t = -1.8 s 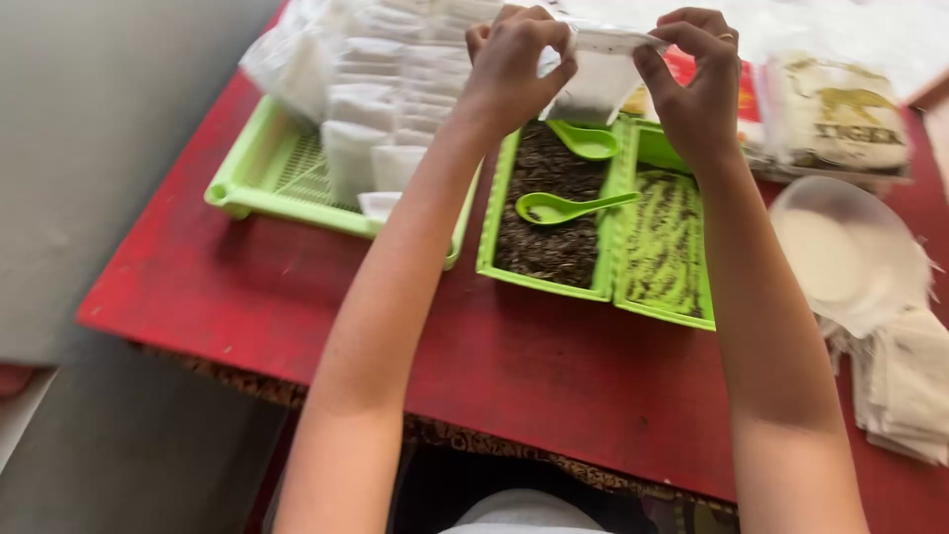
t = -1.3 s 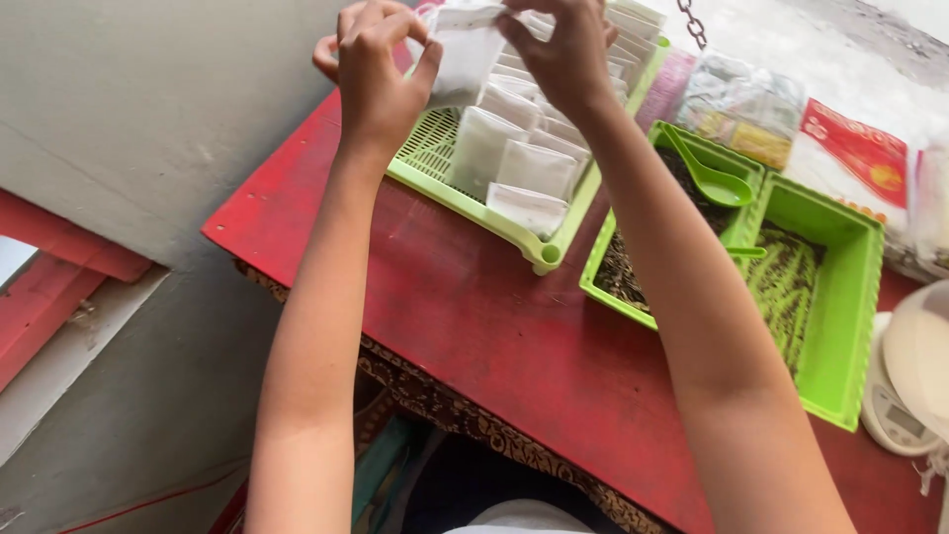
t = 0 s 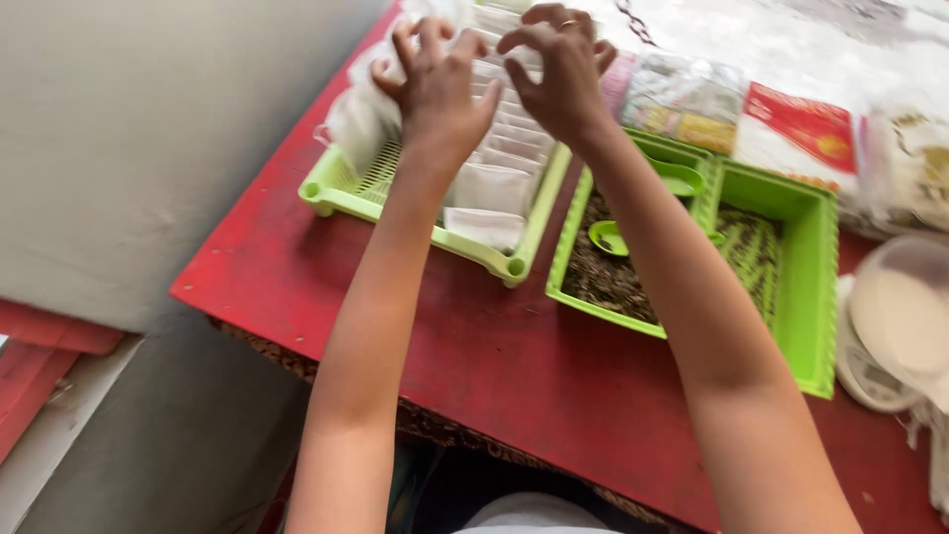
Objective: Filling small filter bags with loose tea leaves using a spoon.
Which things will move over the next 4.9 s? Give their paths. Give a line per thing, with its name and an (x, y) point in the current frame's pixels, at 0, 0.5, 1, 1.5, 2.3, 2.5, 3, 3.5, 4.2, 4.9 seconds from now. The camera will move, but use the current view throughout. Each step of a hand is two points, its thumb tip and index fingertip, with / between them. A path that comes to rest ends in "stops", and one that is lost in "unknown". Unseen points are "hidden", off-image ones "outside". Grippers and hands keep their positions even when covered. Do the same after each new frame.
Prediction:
white filter tea bag: hidden hidden outside outside (817, 133) (750, 137) (769, 165) (758, 176) (759, 173) (769, 185)
left hand: (496, 84)/(487, 57) (910, 228)/(935, 196) outside outside (822, 130)/(757, 154) (751, 126)/(743, 117) (757, 134)/(745, 121) (756, 136)/(746, 138) (763, 166)/(761, 115) (758, 185)/(761, 130)
right hand: (510, 63)/(499, 54) outside outside outside (835, 158)/(837, 159) (771, 160)/(773, 165) (846, 137)/(852, 133) (808, 164)/(817, 139) (796, 161)/(805, 153) (785, 164)/(794, 161)

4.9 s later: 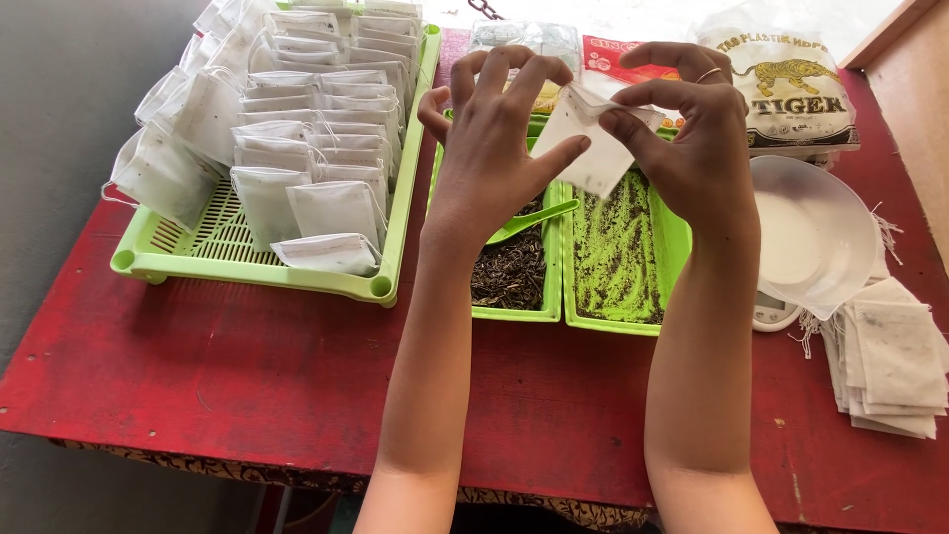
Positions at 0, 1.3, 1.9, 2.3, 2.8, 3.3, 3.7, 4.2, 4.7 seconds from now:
white filter tea bag: (593, 139) (582, 143) (586, 154) (582, 163) (571, 145) (597, 111) (563, 146) (505, 123) (513, 123)
green plastic spoon: (522, 223) (522, 223) (522, 223) (522, 223) (522, 223) (522, 223) (522, 223) (507, 224) (495, 204)
left hand: (584, 142)/(565, 85) (574, 116)/(571, 107) (593, 131)/(568, 114) (586, 133)/(574, 135) (637, 172)/(600, 89) (560, 194)/(543, 158) (613, 202)/(571, 113) (479, 151)/(499, 127) (506, 149)/(500, 122)
right hand: (603, 114)/(609, 109) (601, 123)/(620, 113) (596, 121)/(619, 116) (596, 123)/(594, 117) (604, 114)/(612, 106) (641, 87)/(651, 75) (594, 112)/(601, 101) (555, 204)/(581, 205) (514, 173)/(526, 161)

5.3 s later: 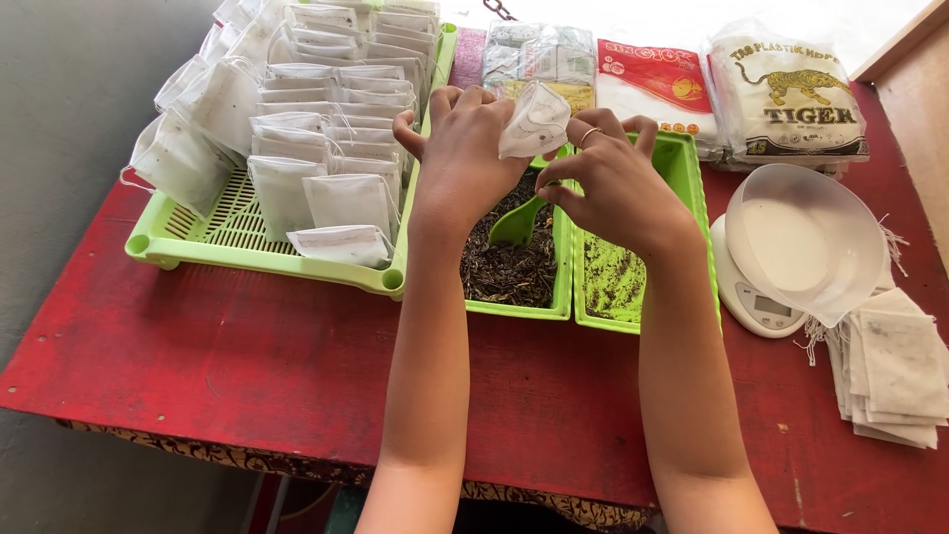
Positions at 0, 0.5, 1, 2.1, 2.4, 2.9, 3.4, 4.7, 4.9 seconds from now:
white filter tea bag: (532, 125) (533, 126) (508, 136) (550, 139) (526, 117) (531, 114) (548, 114) (602, 70) (614, 66)
green plastic spoon: (528, 212) (539, 208) (602, 153) (626, 68) (631, 73) (533, 218) stops
left hand: (518, 152)/(517, 134) (520, 151)/(521, 133) (490, 159)/(495, 146) (553, 172)/(543, 147) (525, 153)/(518, 126) (526, 145)/(511, 123) (546, 149)/(525, 110) (581, 151)/(546, 136) (564, 139)/(561, 140)
right hand: (542, 198)/(539, 191) (554, 170)/(560, 173) (655, 105)/(657, 111) (699, 72)/(681, 67) (695, 60)/(696, 76) (555, 184)/(571, 193) (558, 145)/(573, 123) (606, 114)/(614, 100) (608, 116)/(613, 103)

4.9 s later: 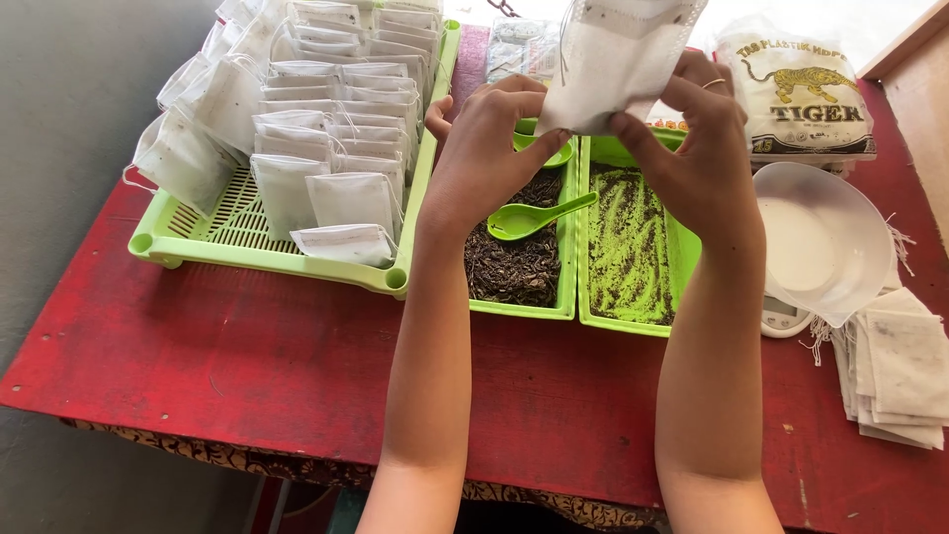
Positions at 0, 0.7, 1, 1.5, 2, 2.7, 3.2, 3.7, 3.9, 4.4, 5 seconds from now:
white filter tea bag: (618, 64) (621, 76) (620, 73) (618, 85) (615, 84) (577, 94) (589, 138) (589, 162) (588, 160) (584, 153) (577, 152)
left hand: (567, 138)/(564, 138) (588, 139)/(550, 136) (591, 138)/(577, 113) (569, 142)/(555, 136) (580, 151)/(569, 150) (560, 161)/(526, 165) (575, 127)/(578, 127) (588, 129)/(582, 127) (585, 133)/(580, 109) (576, 120)/(574, 116) (578, 133)/(564, 114)
right hand: (612, 115)/(617, 101) (588, 136)/(596, 125) (596, 136)/(603, 131) (601, 128)/(616, 112) (583, 145)/(594, 134) (588, 170)/(594, 161) (602, 139)/(612, 126) (593, 131)/(605, 123) (591, 125)/(604, 123) (646, 84)/(602, 94) (595, 132)/(614, 128)

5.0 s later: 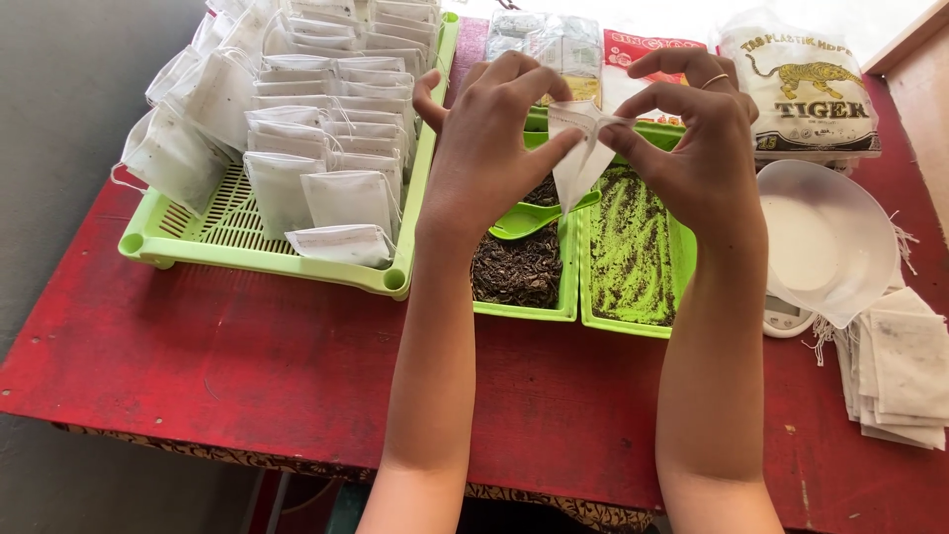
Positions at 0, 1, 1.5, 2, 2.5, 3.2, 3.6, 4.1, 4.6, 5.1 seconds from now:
white filter tea bag: (580, 151) (582, 143) (536, 134) (546, 136) (543, 139) (513, 172) (532, 151) (503, 139) (523, 143) (565, 113)
green plastic spoon: (541, 217) (541, 217) (537, 216) (530, 212) (572, 186) (629, 129) (617, 92) (615, 151) (536, 224) (536, 224)
left hand: (581, 131)/(567, 112) (576, 194)/(557, 182) (498, 169)/(510, 157) (511, 150)/(515, 173) (511, 153)/(513, 172) (471, 203)/(473, 205) (540, 193)/(501, 207) (498, 176)/(481, 186) (515, 188)/(501, 180) (586, 157)/(534, 124)
right hand: (599, 131)/(619, 126) (618, 118)/(631, 104) (581, 203)/(595, 208) (551, 200)/(545, 191) (597, 156)/(598, 152) (713, 86)/(707, 93) (687, 76)/(679, 76) (659, 114)/(676, 112) (571, 199)/(579, 167) (566, 134)/(580, 111)

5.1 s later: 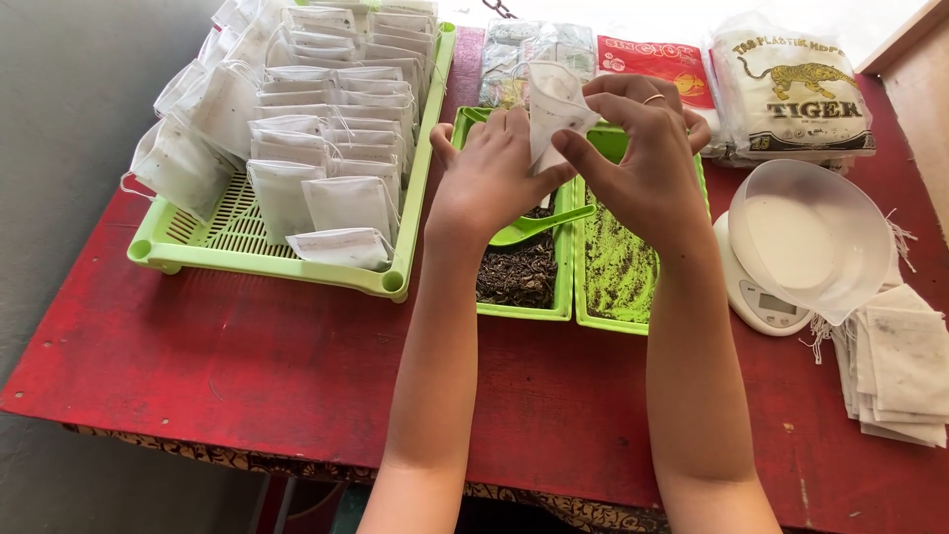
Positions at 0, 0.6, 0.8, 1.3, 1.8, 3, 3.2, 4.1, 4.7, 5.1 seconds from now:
white filter tea bag: (556, 117) (587, 122) (591, 104) (597, 93) (605, 94) (604, 93) (603, 93) (608, 96) (602, 82) (605, 117)
left hand: (577, 160)/(527, 129) (571, 179)/(550, 178) (575, 168)/(555, 166) (561, 161)/(547, 171) (576, 171)/(569, 169) (568, 155)/(560, 153) (567, 153)/(546, 158) (577, 144)/(558, 155) (580, 137)/(553, 137) (571, 143)/(564, 138)
right hand: (555, 137)/(570, 116) (618, 114)/(612, 103) (600, 152)/(609, 103) (585, 169)/(592, 138) (575, 162)/(589, 150) (591, 155)/(597, 120) (585, 154)/(582, 136) (586, 153)/(584, 129) (586, 162)/(590, 151) (588, 145)/(587, 137)

